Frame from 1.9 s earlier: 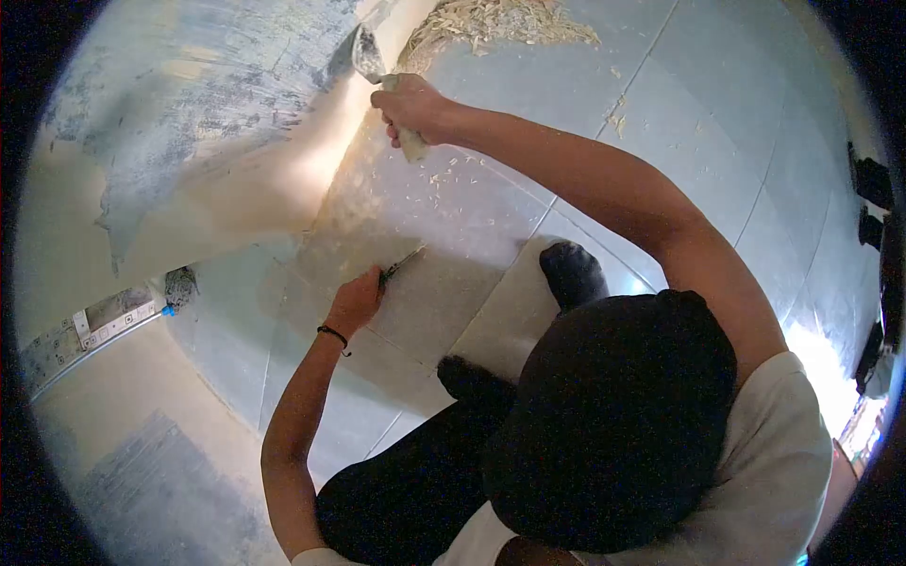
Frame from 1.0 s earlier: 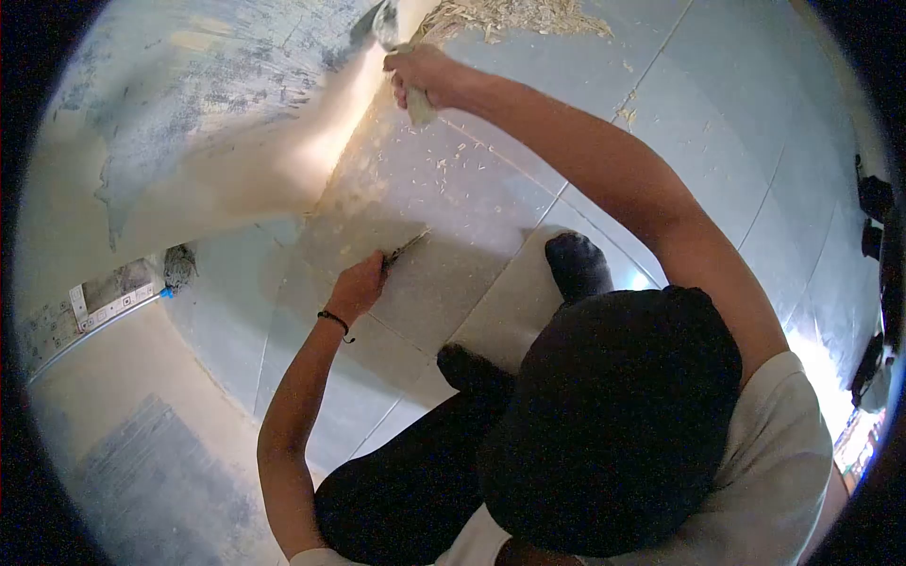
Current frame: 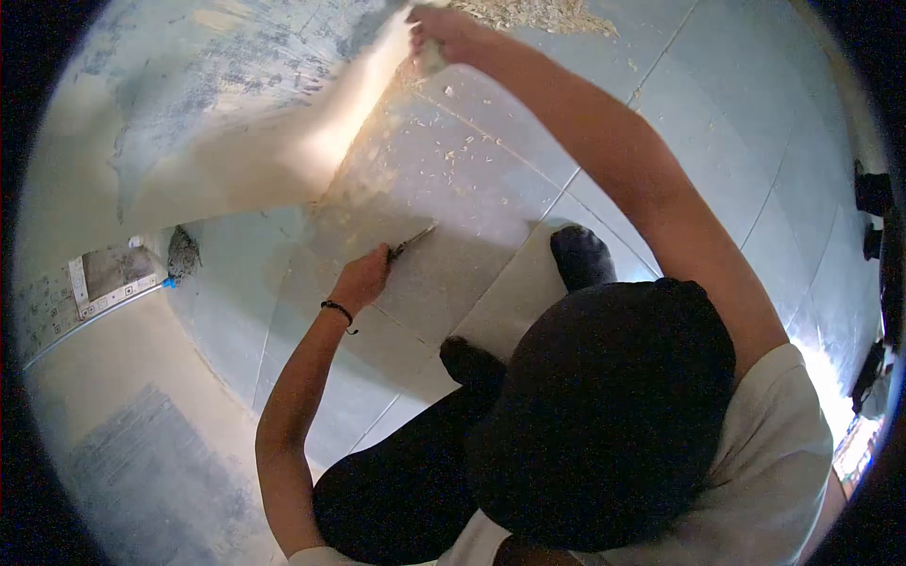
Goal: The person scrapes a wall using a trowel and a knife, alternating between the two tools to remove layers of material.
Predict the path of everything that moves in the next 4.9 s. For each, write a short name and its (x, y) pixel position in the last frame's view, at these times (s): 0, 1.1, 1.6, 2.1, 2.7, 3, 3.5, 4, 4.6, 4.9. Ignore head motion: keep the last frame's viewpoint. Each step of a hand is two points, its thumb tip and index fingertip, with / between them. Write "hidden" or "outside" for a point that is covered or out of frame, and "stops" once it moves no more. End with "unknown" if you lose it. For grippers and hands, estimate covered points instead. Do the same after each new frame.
plaster-crusted trowel: (428, 31) (419, 58) (481, 21) (431, 76) (420, 27) (396, 64) (508, 108) (456, 136) (480, 142) (480, 142)
black folding knife: (401, 249) (401, 253) (401, 254) (402, 253) (401, 254) (401, 253) (397, 253) (441, 132) (448, 15) (434, 23)
left hand: (385, 265)/(380, 259) (391, 266)/(384, 253) (386, 268)/(381, 261) (383, 269)/(379, 259) (387, 270)/(380, 261) (386, 268)/(381, 259) (388, 267)/(381, 259) (461, 188)/(442, 150) (148, 192)/(90, 170) (204, 177)/(126, 168)
right hand: (402, 25)/(401, 31) (400, 69)/(407, 70) (457, 16)/(459, 20) (408, 70)/(418, 78) (389, 37)/(398, 40) (376, 64)/(382, 70) (511, 124)/(521, 109) (425, 166)/(434, 173) (459, 24)/(455, 50) (439, 36)/(448, 38)

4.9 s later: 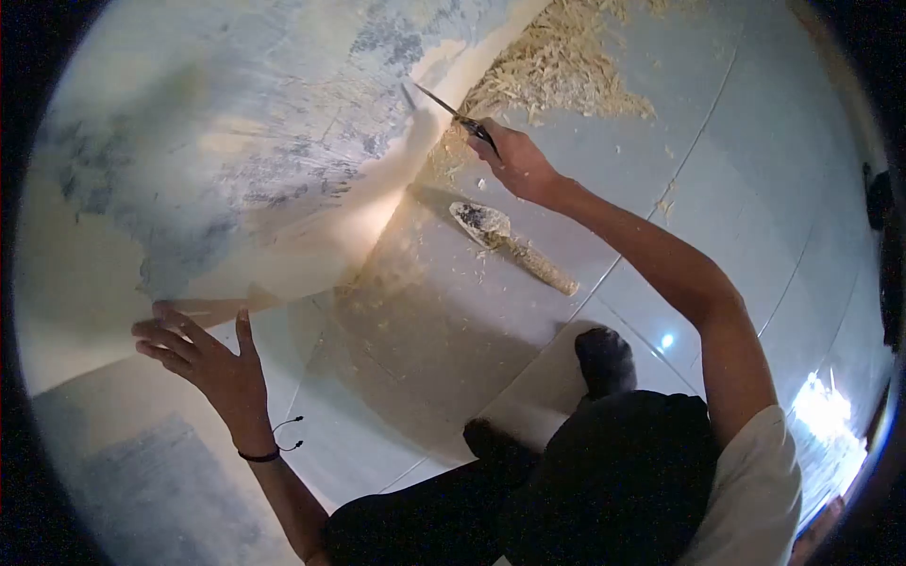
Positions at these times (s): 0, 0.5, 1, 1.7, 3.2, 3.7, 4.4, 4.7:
black folding knife: (466, 122) (459, 107) (450, 109) (447, 107) (474, 85) (447, 108) (483, 163) (482, 178)
left hand: (240, 306)/(160, 301) (266, 279)/(183, 282) (268, 277)/(182, 284) (267, 278)/(184, 281) (269, 276)/(188, 277) stops
right hand: (471, 140)/(481, 138) (468, 117)/(469, 143) (451, 123)/(467, 121) (458, 115)/(470, 111) (465, 101)/(475, 107) (445, 124)/(459, 130) (498, 156)/(459, 168) (492, 169)/(469, 179)

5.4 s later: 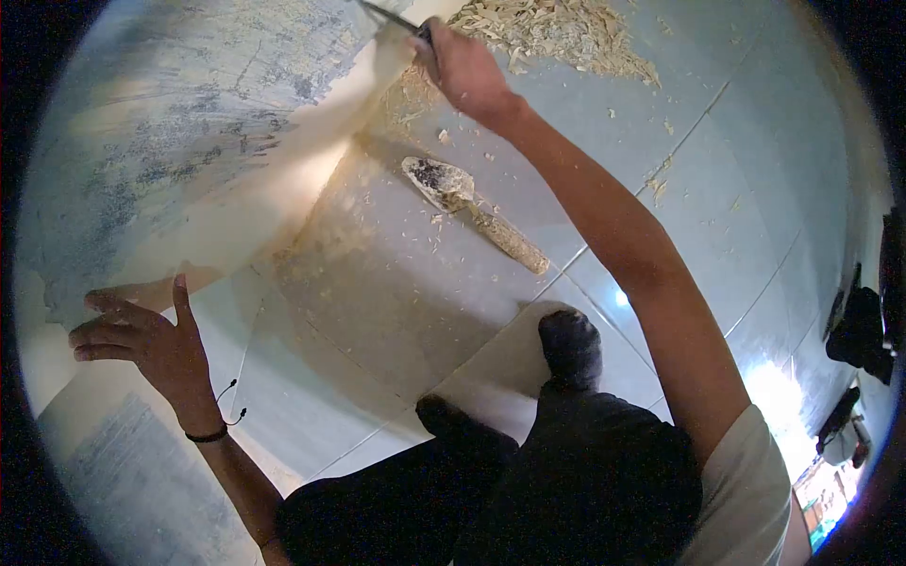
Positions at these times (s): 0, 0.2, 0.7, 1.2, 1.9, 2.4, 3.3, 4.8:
black folding knife: (411, 27) (402, 38) (406, 42) (416, 28) (390, 65) (417, 65) (398, 76) (415, 57)
left hand: (178, 272)/(90, 294) (182, 270)/(93, 289) (183, 272)/(94, 292) (183, 273)/(94, 292) (183, 274)/(94, 292) (183, 274)/(94, 293) (183, 273)/(96, 290) (177, 274)/(108, 272)
right hand: (414, 42)/(433, 35) (406, 50)/(428, 43) (402, 53)/(420, 45) (411, 44)/(429, 42) (386, 78)/(402, 73) (411, 85)/(418, 90) (393, 100)/(410, 103) (403, 82)/(426, 68)

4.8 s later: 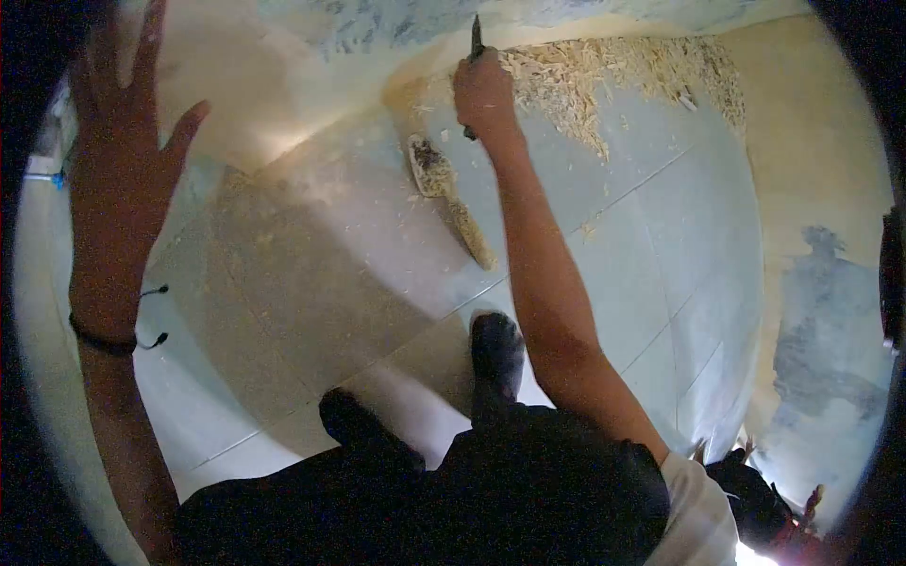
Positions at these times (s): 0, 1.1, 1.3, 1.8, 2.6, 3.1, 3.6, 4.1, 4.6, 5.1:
plaster-crusted trowel: (450, 200) (455, 204) (452, 207) (441, 79) (419, 72) (432, 71) (463, 74) (453, 59) (445, 70) (465, 44)
black folding knife: (476, 59) (551, 218) (523, 186) (538, 158) stops
left hand: (196, 87)/outside (490, 218)/(459, 239) (482, 228)/(452, 220) (473, 103)/(437, 106) (450, 96)/(419, 104) (465, 93)/(440, 109) (494, 88)/(480, 106) (478, 84)/(446, 77) (470, 88)/(438, 76) (462, 75)/(468, 51)
right hand: (457, 72)/(475, 72) (547, 229)/(548, 221) (521, 195)/(519, 191) (535, 165)/(536, 162) stops

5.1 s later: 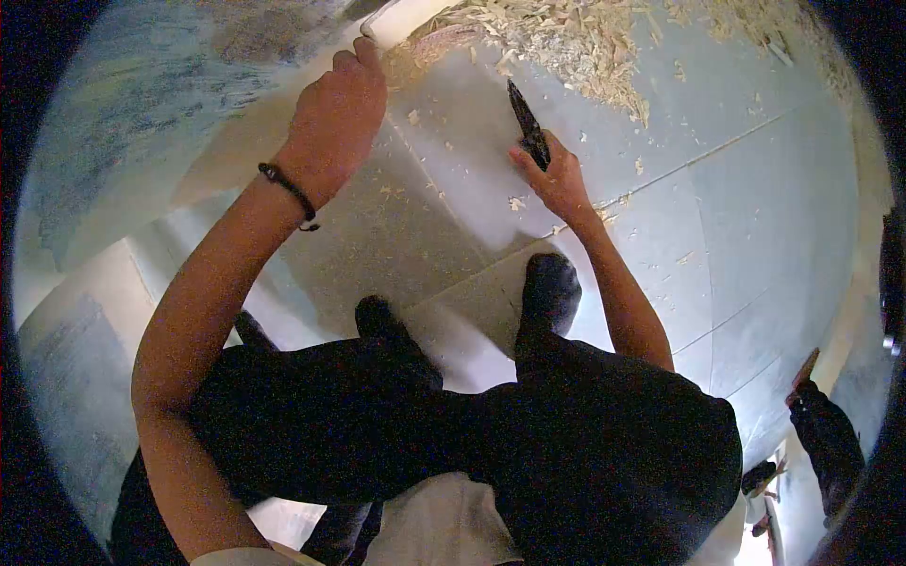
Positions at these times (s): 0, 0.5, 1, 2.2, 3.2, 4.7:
plaster-crusted trowel: (368, 31) (383, 24) (393, 53) (371, 126) (372, 131) (381, 121)
black folding knife: (532, 132) (531, 131) (531, 129) hidden (428, 47) (452, 19)
left hand: (357, 83)/(356, 50) (377, 72)/(363, 50) (381, 88)/(376, 76) (365, 172)/(354, 151) (367, 181)/(359, 152) (375, 170)/(363, 140)
right hand: (514, 152)/(530, 143) (516, 151)/(532, 145) (518, 151)/(529, 144) (431, 11)/(454, 1) (422, 63)/(443, 52) (447, 41)/(464, 37)

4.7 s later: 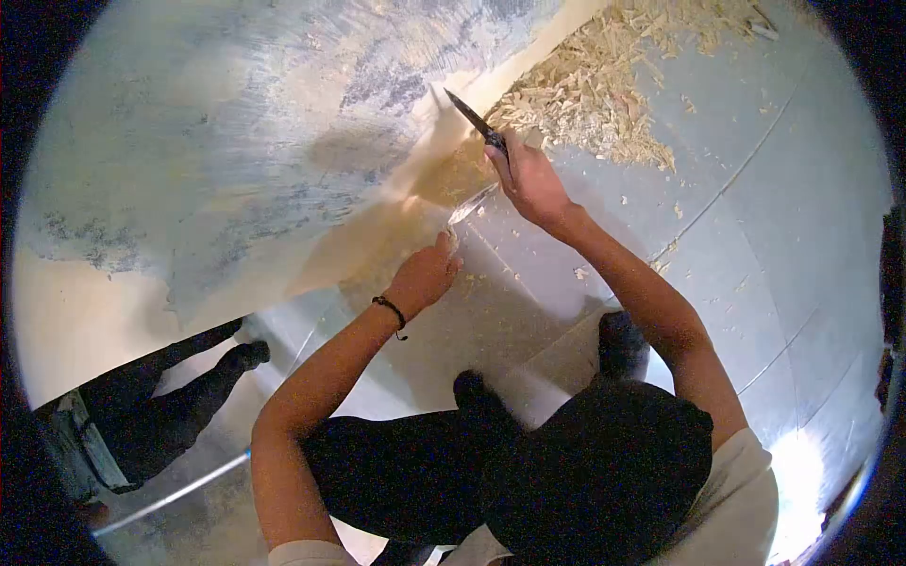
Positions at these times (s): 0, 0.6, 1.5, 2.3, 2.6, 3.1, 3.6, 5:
black folding knife: (487, 132) (465, 71) (470, 97) (461, 55) outside outside outside outside
right hand: (488, 151)/(500, 143) (461, 92)/(475, 82) (470, 98)/(480, 83) (464, 72)/(479, 59) (470, 21)/(484, 14) outside outside outside

